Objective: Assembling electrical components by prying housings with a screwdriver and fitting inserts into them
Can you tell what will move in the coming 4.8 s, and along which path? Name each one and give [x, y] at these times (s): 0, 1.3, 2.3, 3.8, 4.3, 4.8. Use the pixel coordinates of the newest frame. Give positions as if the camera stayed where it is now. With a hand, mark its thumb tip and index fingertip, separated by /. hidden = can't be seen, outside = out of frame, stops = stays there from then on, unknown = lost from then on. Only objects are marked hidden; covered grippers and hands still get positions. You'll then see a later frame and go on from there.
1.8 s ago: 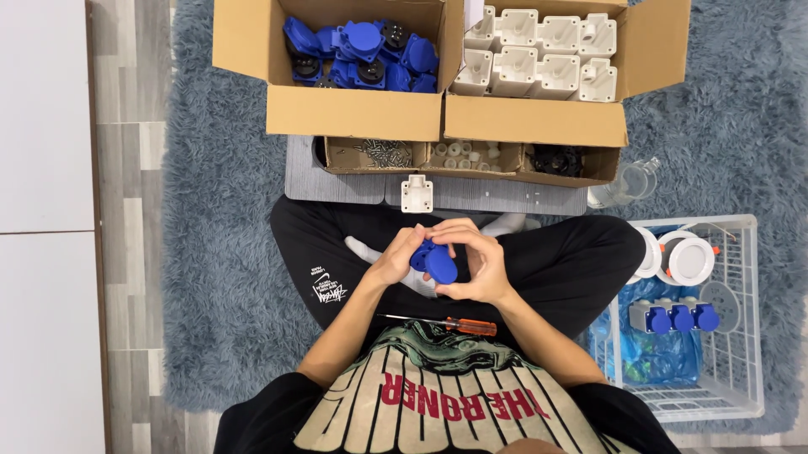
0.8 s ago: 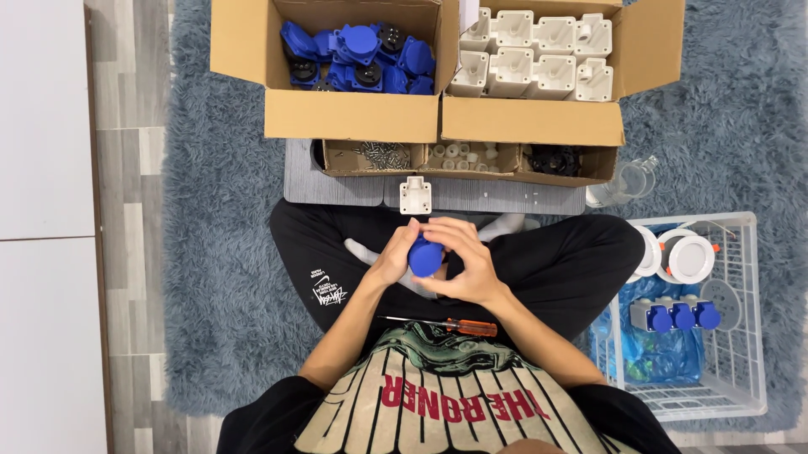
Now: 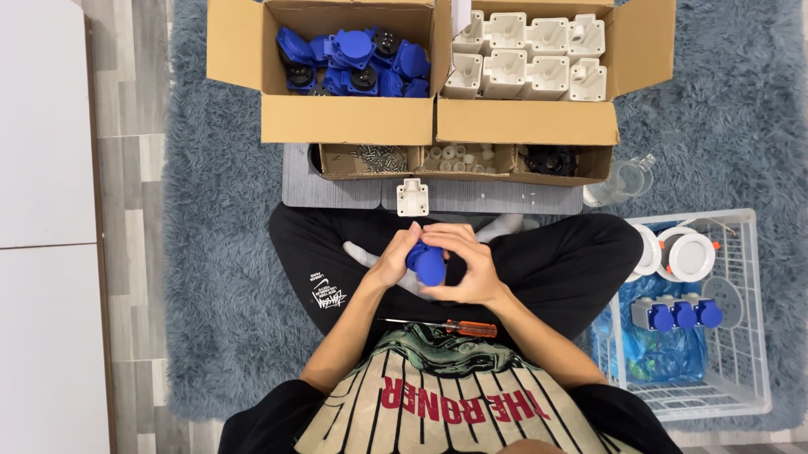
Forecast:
blue socket with round flip lid: [427, 264] [431, 256] [436, 234] [437, 229] stops
left hand: [415, 220]/[438, 260] [423, 221]/[439, 258] [446, 251]/[444, 218] [439, 245]/[438, 216] [434, 236]/[437, 211] [443, 246]/[441, 211]
right hand: [423, 287]/[425, 239] [429, 271]/[428, 233] [449, 237]/[448, 213] [451, 236]/[447, 207] [444, 242]/[445, 218] [448, 237]/[447, 213]

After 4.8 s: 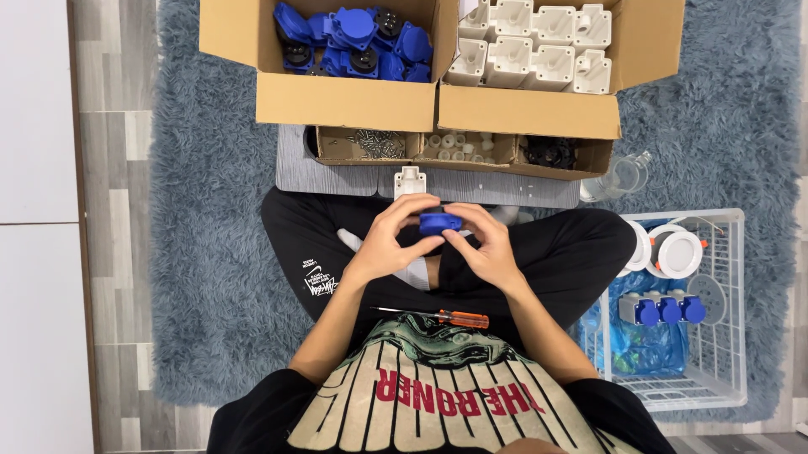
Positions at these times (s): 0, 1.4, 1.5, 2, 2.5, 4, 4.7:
blue socket with round flip lid: [439, 222] hidden hidden hidden hidden hidden [293, 62]
white square plastic housing: [410, 184] [410, 184] [410, 184] [410, 184] [406, 182] [436, 186] [433, 191]
right hand: [446, 230]/[446, 206] [473, 210]/[473, 193] [477, 204]/[482, 185] [463, 198]/[471, 174] [460, 195]/[467, 183] [447, 182]/[443, 175] [437, 178]/[429, 175]

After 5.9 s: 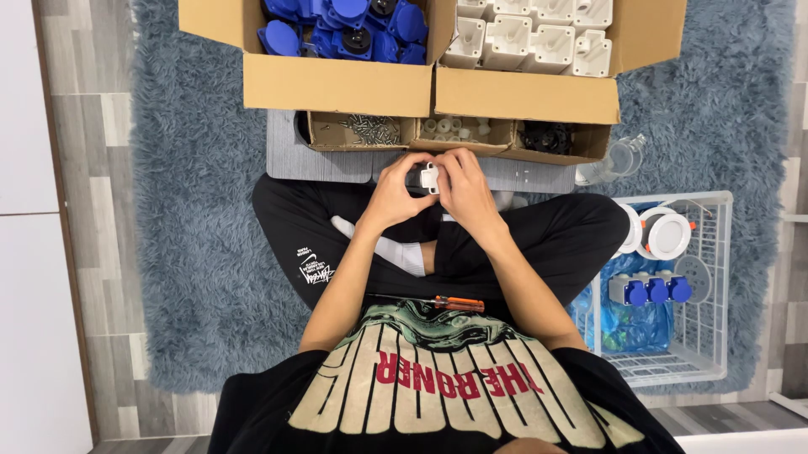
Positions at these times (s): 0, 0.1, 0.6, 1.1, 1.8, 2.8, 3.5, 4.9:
right hand: [441, 167]/[433, 164] [440, 168]/[434, 166] [443, 167]/[435, 165] [444, 168]/[436, 167] [455, 188]/[447, 190] [454, 186]/[446, 188] [453, 188]/[446, 189] [470, 174]/[464, 170]

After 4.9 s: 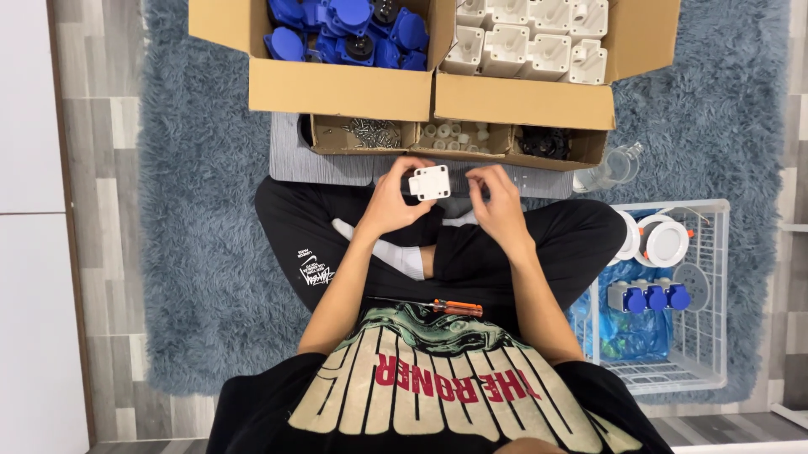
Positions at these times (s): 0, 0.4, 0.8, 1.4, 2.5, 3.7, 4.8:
white square plastic housing: [431, 183] [429, 191] [443, 194] [446, 191] [440, 199] stops
left hand: [436, 204]/[426, 168] [426, 189]/[429, 164] [441, 215]/[441, 182] [435, 207]/[439, 167] [434, 217]/[433, 170] stops
right hand: [472, 181]/[466, 177] [469, 182]/[464, 179] [474, 190]/[456, 174] [449, 216]/[455, 178] [445, 221]/[453, 174] [446, 213]/[455, 171] [448, 214]/[459, 167]

